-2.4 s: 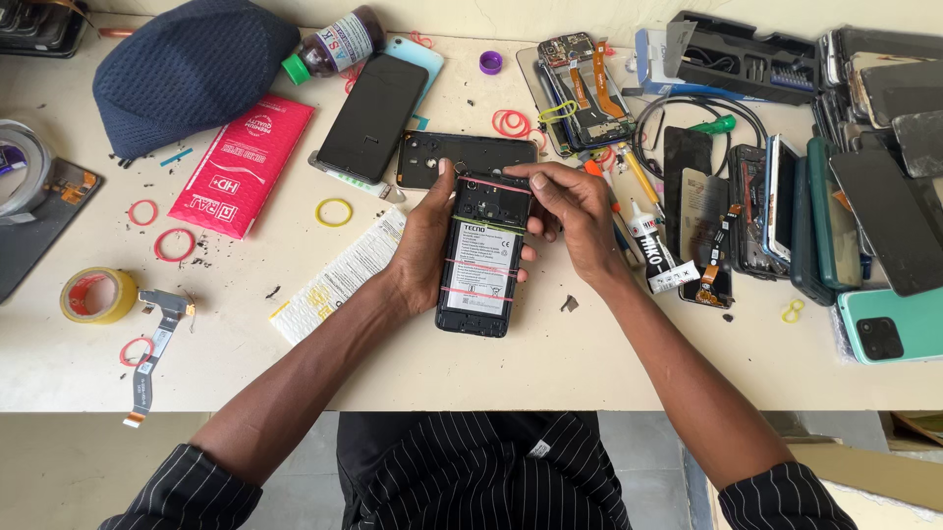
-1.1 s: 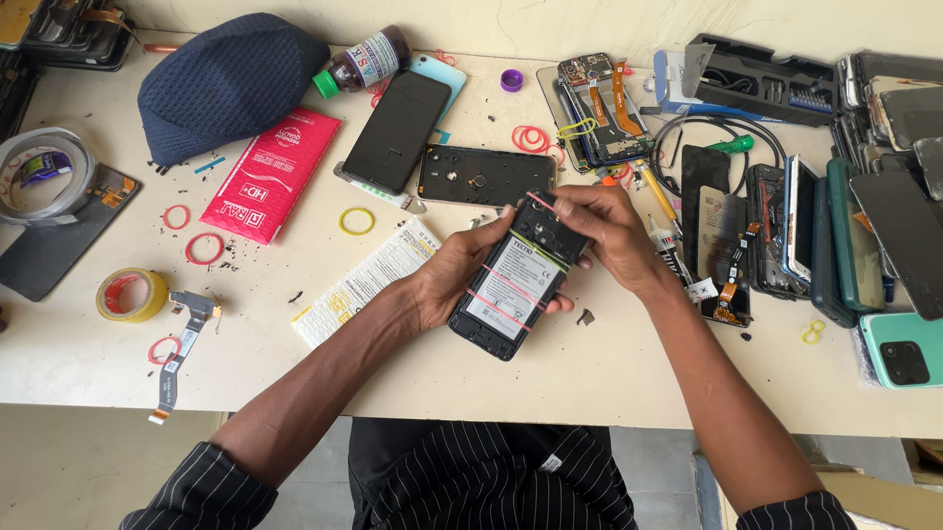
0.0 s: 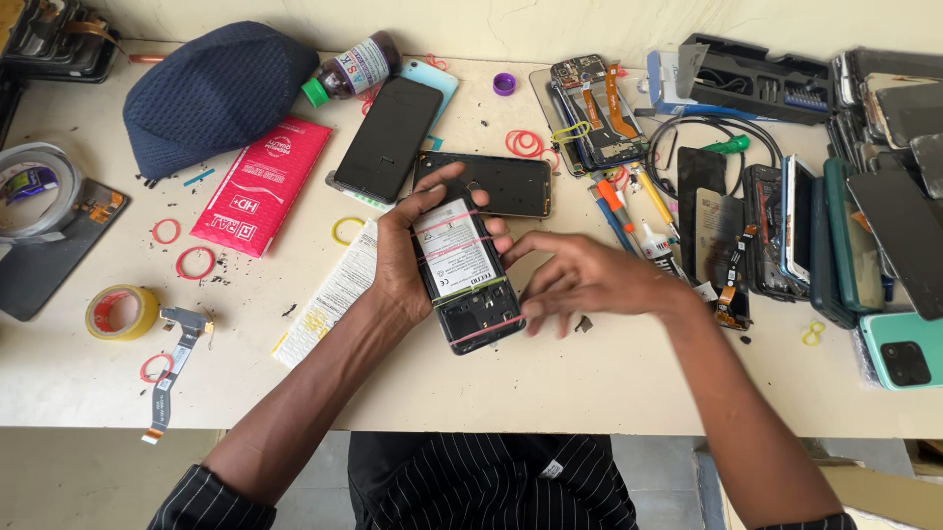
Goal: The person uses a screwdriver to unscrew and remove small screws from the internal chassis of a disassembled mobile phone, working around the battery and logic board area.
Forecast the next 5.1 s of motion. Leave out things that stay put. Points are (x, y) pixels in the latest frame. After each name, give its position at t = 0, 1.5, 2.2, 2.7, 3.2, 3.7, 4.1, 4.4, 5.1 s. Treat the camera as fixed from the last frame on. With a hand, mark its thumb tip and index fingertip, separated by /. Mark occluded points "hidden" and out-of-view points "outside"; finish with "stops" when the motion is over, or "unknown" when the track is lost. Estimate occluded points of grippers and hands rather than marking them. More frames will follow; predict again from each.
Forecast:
opened black phone with rubber bands: (461, 266) (492, 308) (490, 307) (490, 306) (485, 306) stops
orange and grey screwdriver: (619, 211) (619, 211) (619, 211) (619, 211) (619, 211) (588, 191) (596, 178) (559, 189) (539, 221)
left hand: (441, 188)/(461, 164) (523, 270)/(523, 225) (520, 276)/(517, 218) (519, 274)/(514, 217) (516, 252)/(512, 227) (512, 242)/(529, 229) (510, 242)/(521, 232) (507, 241)/(513, 234) (507, 237)/(514, 230)
right hand: (530, 309)/(503, 266) (517, 224)/(519, 219) (516, 235)/(516, 227) (518, 237)/(510, 229) (523, 230)/(507, 214) (585, 203)/(600, 164) (591, 186)/(608, 167) (569, 199)/(582, 175) (558, 223)/(543, 217)

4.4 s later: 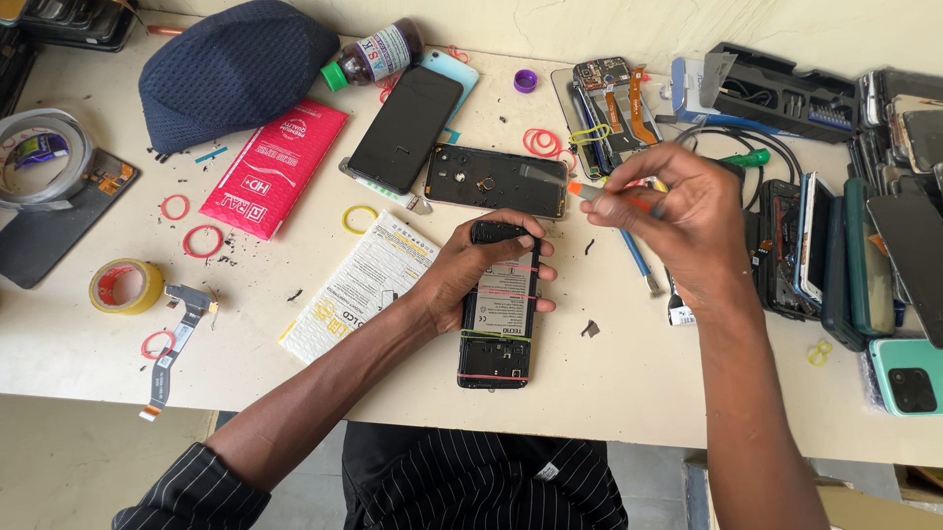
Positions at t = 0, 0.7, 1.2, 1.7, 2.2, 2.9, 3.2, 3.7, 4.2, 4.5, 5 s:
orange and grey screwdriver: (601, 196) (578, 226) (576, 227) (585, 221) (596, 214) (600, 239) (601, 233) (588, 220) (597, 218) (583, 226) (562, 171)
left hand: (531, 242)/(537, 236) (531, 239)/(538, 232) (529, 240)/(537, 233) (528, 241)/(523, 233) (511, 237)/(518, 226) (519, 242)/(521, 229) (517, 247)/(520, 229) (524, 260)/(521, 225) (529, 265)/(527, 231) (525, 257)/(525, 229) (524, 254)/(532, 226)
right hand: (600, 205)/(615, 182) (587, 228)/(573, 221) (582, 232)/(567, 223) (563, 227)/(556, 213) (559, 220)/(556, 172) (558, 219)/(558, 177) (563, 217)/(560, 174) (564, 208)/(566, 173) (560, 213)/(562, 146) (566, 228)/(562, 216) (538, 183)/(539, 171)

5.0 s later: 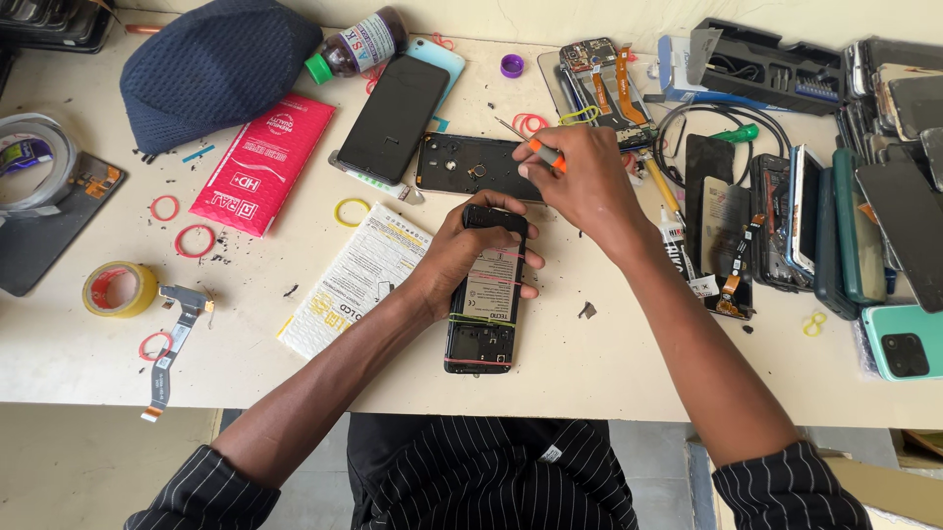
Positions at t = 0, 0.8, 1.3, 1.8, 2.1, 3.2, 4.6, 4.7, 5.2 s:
orange and grey screwdriver: (547, 155) (560, 177) (562, 219) (559, 221) (561, 214) (570, 217) (565, 204) (561, 197) (567, 202)
left hand: (515, 241)/(521, 213) (528, 246)/(526, 220) (525, 264)/(522, 217) (527, 266)/(520, 216) (524, 258)/(519, 224) (524, 222)/(523, 231) (512, 243)/(508, 221) (509, 237)/(506, 220) (506, 249)/(511, 224)
right hand: (526, 170)/(526, 157) (523, 189)/(532, 189) (523, 231)/(520, 219) (519, 233)/(519, 215) (521, 234)/(518, 217) (566, 229)/(562, 213) (549, 195)/(551, 167) (561, 210)/(552, 168) (552, 190)/(552, 156)

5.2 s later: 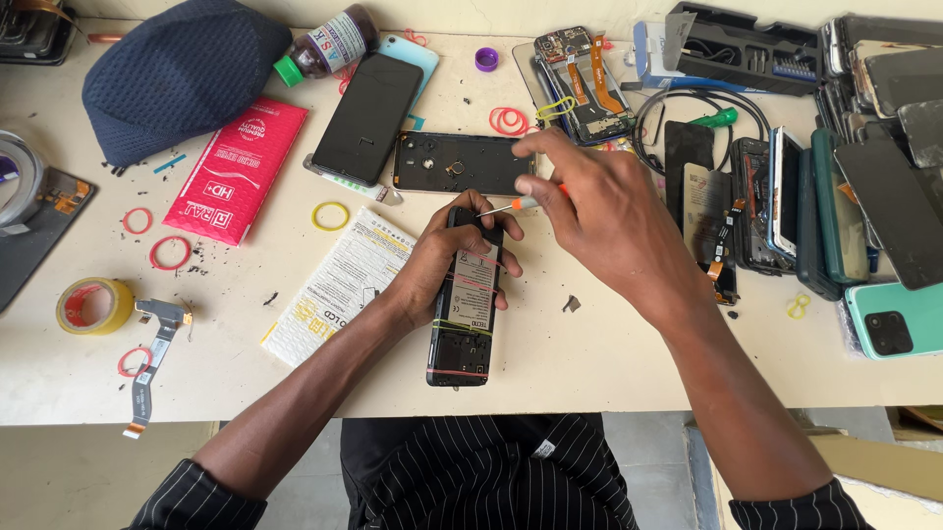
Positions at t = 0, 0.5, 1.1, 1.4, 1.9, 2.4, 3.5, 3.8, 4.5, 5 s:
orange and grey screwdriver: (541, 197) (542, 197) (545, 203) (545, 201) (539, 207) (511, 136) (533, 198) (538, 194) (540, 203) (543, 206)
left hand: (483, 247)/(487, 222) (486, 254)/(490, 222) (500, 265)/(492, 223) (504, 268)/(493, 228) (491, 251)/(497, 214) (490, 225)/(512, 211) (489, 234)/(492, 199) (492, 236)/(493, 202) stops
right hand: (525, 185)/(523, 151) (520, 199)/(524, 133) (535, 188)/(536, 150) (535, 202)/(535, 136) (556, 202)/(549, 205) (485, 152)/(489, 144) (498, 204)/(502, 200) stops

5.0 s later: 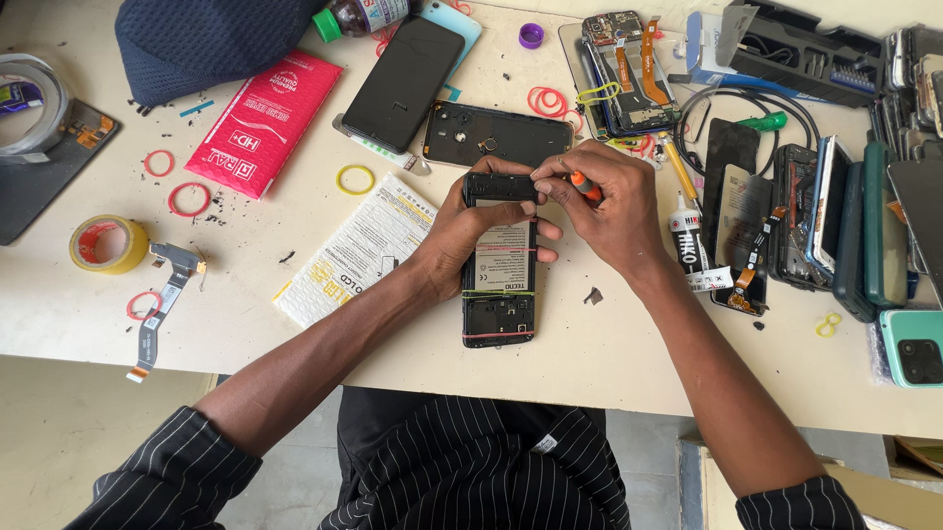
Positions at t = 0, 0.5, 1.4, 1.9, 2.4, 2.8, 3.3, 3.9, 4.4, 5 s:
orange and grey screwdriver: (585, 185) (597, 162) (585, 172) (582, 171) (595, 166) (589, 172) (589, 165) (592, 171) (589, 181) (581, 181)
left hand: (532, 213)/(531, 183) (519, 201)/(526, 171) (503, 192)/(503, 162) (509, 198)/(508, 171) (511, 183)/(516, 172) (456, 140)/(513, 181) (463, 141)/(515, 181) (463, 140)/(515, 187) (466, 138)/(517, 185) (460, 135)/(515, 175)
right hand: (544, 182)/(542, 172) (574, 169)/(572, 118) (590, 181)/(569, 172) (574, 168)/(571, 151) (580, 168)/(588, 127) (575, 156)/(582, 122) (585, 165)/(600, 97) (570, 173)/(590, 104) (577, 177)/(588, 111) (599, 173)/(579, 175)

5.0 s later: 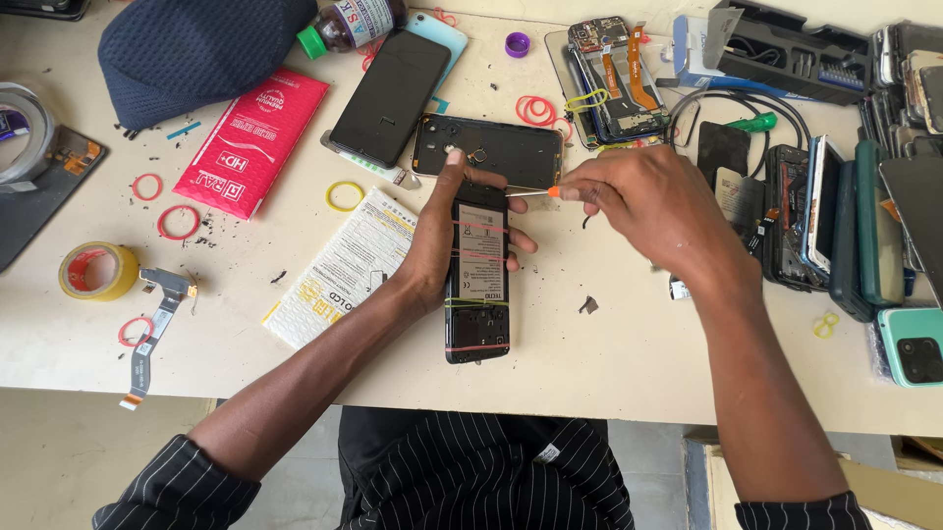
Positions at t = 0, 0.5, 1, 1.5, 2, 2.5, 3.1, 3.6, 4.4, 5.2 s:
opened black phone with rubber bands: (477, 272) (485, 285) stops
orange and grey screwdriver: (570, 191) (517, 144) (503, 147) (555, 146) (538, 190) (542, 195) (562, 156) (569, 159) (568, 190) (566, 190)
left hand: (448, 152)/(505, 188) (479, 166)/(526, 206) (479, 161)/(535, 202) (470, 158)/(533, 207) (447, 162)/(540, 219) (448, 166)/(534, 224) (464, 170)/(522, 211) (510, 199)/(518, 196) (516, 204)/(520, 206) (526, 206)/(518, 212)
right hand: (588, 184)/(568, 186) (501, 160)/(497, 148) (503, 165)/(509, 161) (528, 152)/(537, 151) (494, 203)/(500, 194) (495, 208)/(499, 195) (542, 176)/(531, 128) (563, 171)/(559, 152) (567, 195)/(564, 188) (558, 188)/(554, 176)

